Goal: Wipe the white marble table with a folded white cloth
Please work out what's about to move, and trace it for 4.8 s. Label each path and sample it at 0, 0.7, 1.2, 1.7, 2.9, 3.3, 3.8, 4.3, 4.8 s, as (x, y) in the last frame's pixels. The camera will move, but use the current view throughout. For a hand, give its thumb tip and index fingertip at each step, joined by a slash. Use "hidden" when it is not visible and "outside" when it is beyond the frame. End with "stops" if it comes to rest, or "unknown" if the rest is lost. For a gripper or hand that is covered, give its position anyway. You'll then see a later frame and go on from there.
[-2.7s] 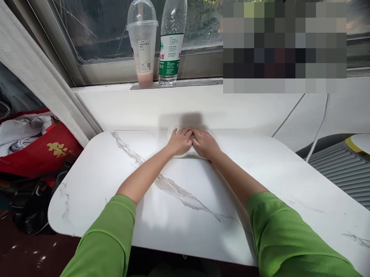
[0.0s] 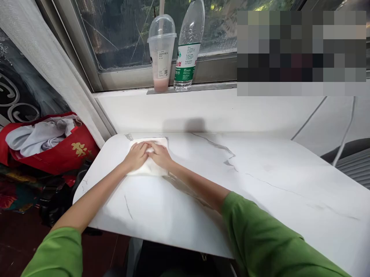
folded white cloth: (147, 156) (146, 156) (96, 201) (121, 148) (153, 187) (163, 141) (176, 159) (214, 208) (202, 144)
left hand: (147, 153)/(152, 149) (145, 153)/(149, 147) (94, 198)/(102, 182) (122, 145)/(125, 141) (155, 188)/(160, 174) (163, 137)/(164, 134) (177, 158)/(178, 149) (222, 212)/(223, 187) (204, 140)/(205, 134)
right hand: (150, 154)/(143, 144) (147, 155)/(147, 145) (93, 202)/(98, 178) (122, 147)/(123, 137) (160, 188)/(150, 170) (168, 137)/(160, 134) (182, 159)/(174, 147) (225, 207)/(211, 179) (209, 140)/(200, 134)

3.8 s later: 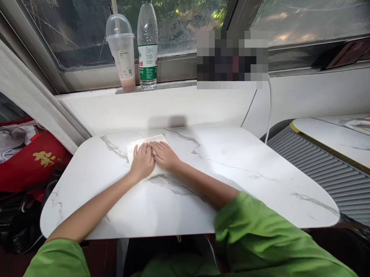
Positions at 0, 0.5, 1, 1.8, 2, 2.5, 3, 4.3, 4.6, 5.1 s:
folded white cloth: (150, 156) (182, 194) (173, 138) (208, 200) (203, 184) (189, 139) (213, 174) (226, 134) (230, 147) (230, 199)
left hand: (151, 155)/(151, 146) (189, 196)/(189, 175) (174, 135)/(175, 129) (222, 205)/(215, 182) (215, 184)/(211, 166) (192, 136)/(193, 129) (226, 173)/(220, 158) (231, 131)/(230, 125) (233, 145)/(236, 138) (240, 201)/(240, 183)
right hand: (155, 154)/(148, 145) (190, 192)/(178, 169) (178, 134)/(170, 129) (221, 202)/(208, 177) (217, 183)/(204, 163) (196, 136)/(188, 129) (227, 172)/(215, 156) (234, 131)/(225, 123) (239, 145)/(232, 134) (246, 199)/(233, 176)

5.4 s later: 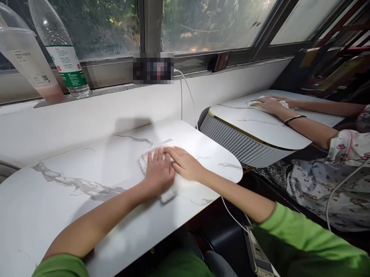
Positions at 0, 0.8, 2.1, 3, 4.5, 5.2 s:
folded white cloth: (164, 172) (147, 148) (114, 152) outside (91, 185) (119, 217)
left hand: (170, 164)/(168, 153) (149, 144)/(149, 137) (113, 144)/(116, 141) outside/(54, 244) (86, 179)/(86, 168) (120, 210)/(115, 190)
right hand: (174, 163)/(163, 152) (152, 141)/(146, 135) (119, 144)/(115, 142) outside/(60, 265) (94, 176)/(87, 171) (122, 205)/(110, 192)

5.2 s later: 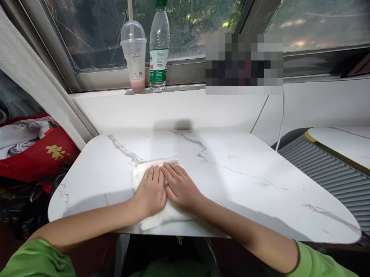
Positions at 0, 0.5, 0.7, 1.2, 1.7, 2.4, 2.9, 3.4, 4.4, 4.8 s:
folded white cloth: (162, 192) (165, 148) (165, 142) (167, 140) (178, 165) (205, 200) (198, 174) (192, 149) (188, 141) (197, 163)
left hand: (164, 187)/(162, 171) (164, 142)/(167, 137) (164, 135)/(168, 133) (165, 134)/(168, 130) (179, 158)/(182, 151) (209, 193)/(207, 175) (201, 167)/(201, 157) (192, 142)/(194, 139) (187, 134)/(190, 131) (200, 156)/(198, 149)
right hand: (168, 184)/(159, 170) (169, 141)/(165, 138) (170, 135)/(166, 133) (171, 134)/(167, 131) (184, 161)/(179, 153) (213, 192)/(203, 172) (206, 167)/(198, 158) (197, 143)/(191, 138) (194, 136)/(189, 131) (205, 157)/(197, 149)

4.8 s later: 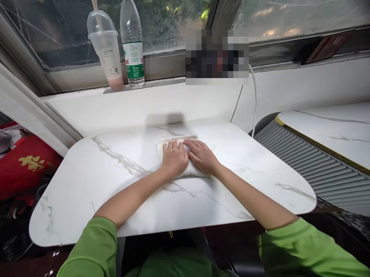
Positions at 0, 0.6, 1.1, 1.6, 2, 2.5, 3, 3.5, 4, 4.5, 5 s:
folded white cloth: (182, 158) (229, 204) (216, 177) (208, 150) (201, 137) (198, 132) (198, 130) (202, 147) (255, 193) (259, 184) (238, 152)
left hand: (184, 151)/(182, 144) (242, 208)/(233, 182) (226, 181)/(223, 163) (212, 146)/(215, 139) (206, 133)/(207, 128) (201, 125)/(202, 121) (200, 124)/(202, 121) (209, 144)/(205, 136) (274, 199)/(258, 175) (276, 185)/(262, 164) (248, 150)/(243, 141)
right hand: (189, 151)/(181, 144) (241, 199)/(227, 177) (224, 169)/(212, 156) (213, 141)/(206, 136) (207, 130)/(199, 127) (203, 123)/(196, 120) (202, 123)/(196, 120) (209, 141)/(201, 135) (268, 189)/(251, 168) (269, 176)/(249, 161) (247, 145)/(234, 138)

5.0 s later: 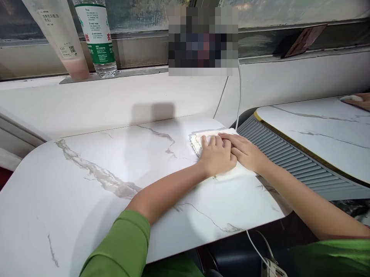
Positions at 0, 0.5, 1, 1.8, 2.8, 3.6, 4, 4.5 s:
folded white cloth: (221, 153) (213, 139) (206, 129) (204, 127) (199, 149) (189, 191) (177, 157) (170, 136)
left hand: (231, 152)/(226, 141) (219, 137)/(218, 129) (209, 125)/(210, 119) (208, 120)/(208, 115) (205, 148)/(203, 138) (199, 190)/(198, 173) (182, 152)/(184, 143) (171, 130)/(172, 125)
right hand: (229, 146)/(217, 139) (220, 133)/(210, 126) (212, 121)/(203, 116) (210, 118)/(202, 116) (206, 143)/(198, 136) (203, 183)/(191, 173) (185, 148)/(178, 145) (173, 127)/(168, 125)

